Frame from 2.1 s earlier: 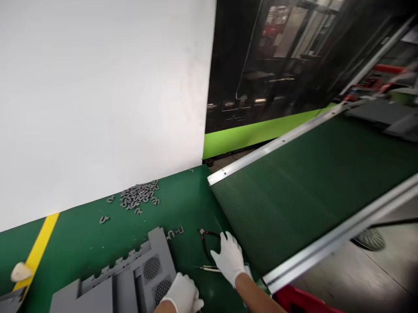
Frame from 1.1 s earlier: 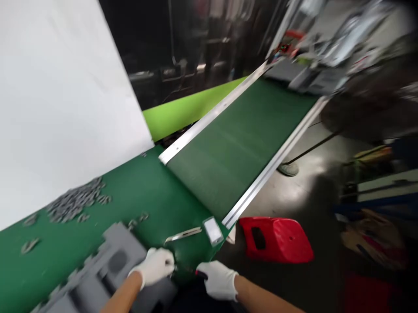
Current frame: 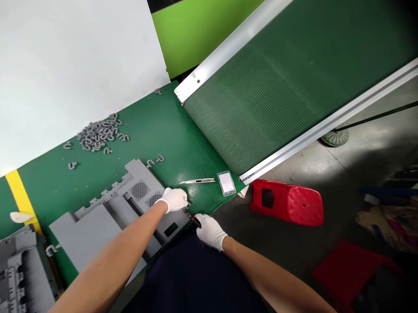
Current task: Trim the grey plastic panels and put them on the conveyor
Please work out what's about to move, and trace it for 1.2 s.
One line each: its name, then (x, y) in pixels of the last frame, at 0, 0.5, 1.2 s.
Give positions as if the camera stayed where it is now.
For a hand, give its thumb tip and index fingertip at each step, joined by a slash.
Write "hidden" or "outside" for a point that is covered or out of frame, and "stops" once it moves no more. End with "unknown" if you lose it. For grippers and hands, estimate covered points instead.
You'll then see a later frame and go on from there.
right hand: (200, 229)/(195, 222) (195, 223)/(194, 222) (193, 219)/(196, 219)

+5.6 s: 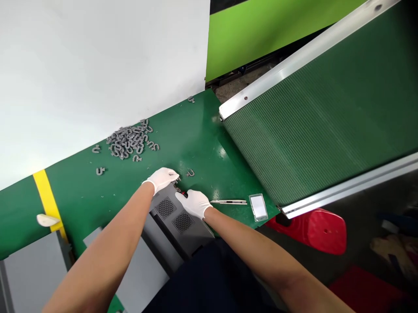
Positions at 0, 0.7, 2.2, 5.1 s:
black-handled cutting pliers: (184, 193) (182, 191) (180, 187) (229, 233)
right hand: (177, 193)/(185, 200) (176, 192)/(186, 198) (174, 185)/(185, 195) (220, 218)/(223, 233)

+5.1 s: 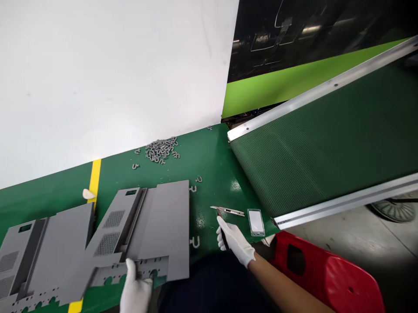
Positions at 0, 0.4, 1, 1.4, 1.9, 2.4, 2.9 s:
grey plastic panel: hidden (160, 225) (167, 219) stops
black-handled cutting pliers: (223, 231) (227, 235) (218, 224) (216, 222) (217, 222) (214, 220) (214, 218)
right hand: (218, 215)/(218, 232) (223, 227)/(226, 243) (215, 224)/(218, 234) (213, 223)/(216, 232) (213, 223)/(217, 232) (210, 219)/(215, 227) (211, 216)/(214, 227)

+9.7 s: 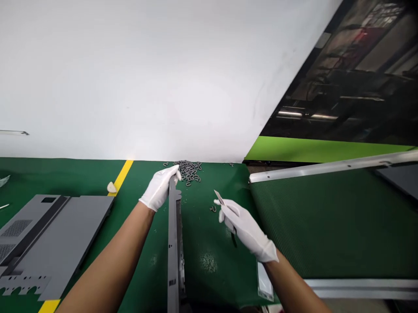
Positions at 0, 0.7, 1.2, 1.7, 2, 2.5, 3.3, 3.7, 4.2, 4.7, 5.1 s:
grey plastic panel: (175, 252) (160, 257) (161, 260) (161, 259) (161, 260) (161, 260) (162, 259) (161, 259) (163, 255) (166, 259) (164, 262)
utility knife: (223, 204) (168, 184) (167, 186) (166, 187) (165, 188) (165, 189) (166, 191) (170, 188) (182, 238) (174, 305) (170, 307)
left hand: (179, 166)/(179, 180) (167, 168)/(168, 181) (166, 168)/(169, 181) (167, 168)/(168, 183) (167, 168)/(168, 182) (167, 169)/(168, 183) (168, 169)/(169, 182) (167, 169)/(167, 183) (172, 195)/(173, 169) (171, 180)/(173, 175) (168, 182)/(171, 176)
right hand: (222, 206)/(219, 217) (167, 180)/(183, 194) (168, 185)/(184, 192) (167, 186)/(184, 190) (167, 187)/(185, 191) (167, 188)/(185, 192) (168, 189)/(186, 193) (172, 186)/(185, 201) (191, 238)/(200, 262) (187, 304)/outside (184, 311)/outside

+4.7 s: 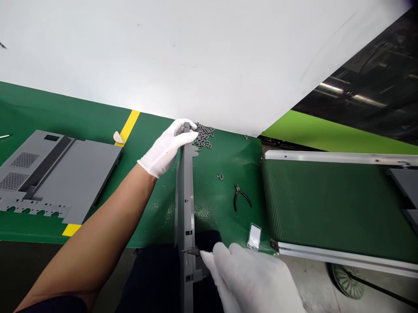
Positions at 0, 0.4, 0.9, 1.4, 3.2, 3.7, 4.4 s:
grey plastic panel: (187, 213) (185, 216) (185, 216) (185, 215) (216, 170) (278, 217) (200, 207)
utility knife: (201, 254) (198, 255) (200, 262) (200, 276) (297, 231) (343, 227) (251, 181)
right hand: (212, 254)/(228, 279) (208, 258)/(225, 282) (211, 264)/(227, 287) (212, 272)/(230, 294) (295, 220)/(267, 213) (345, 209)/(305, 215) (246, 155)/(227, 167)

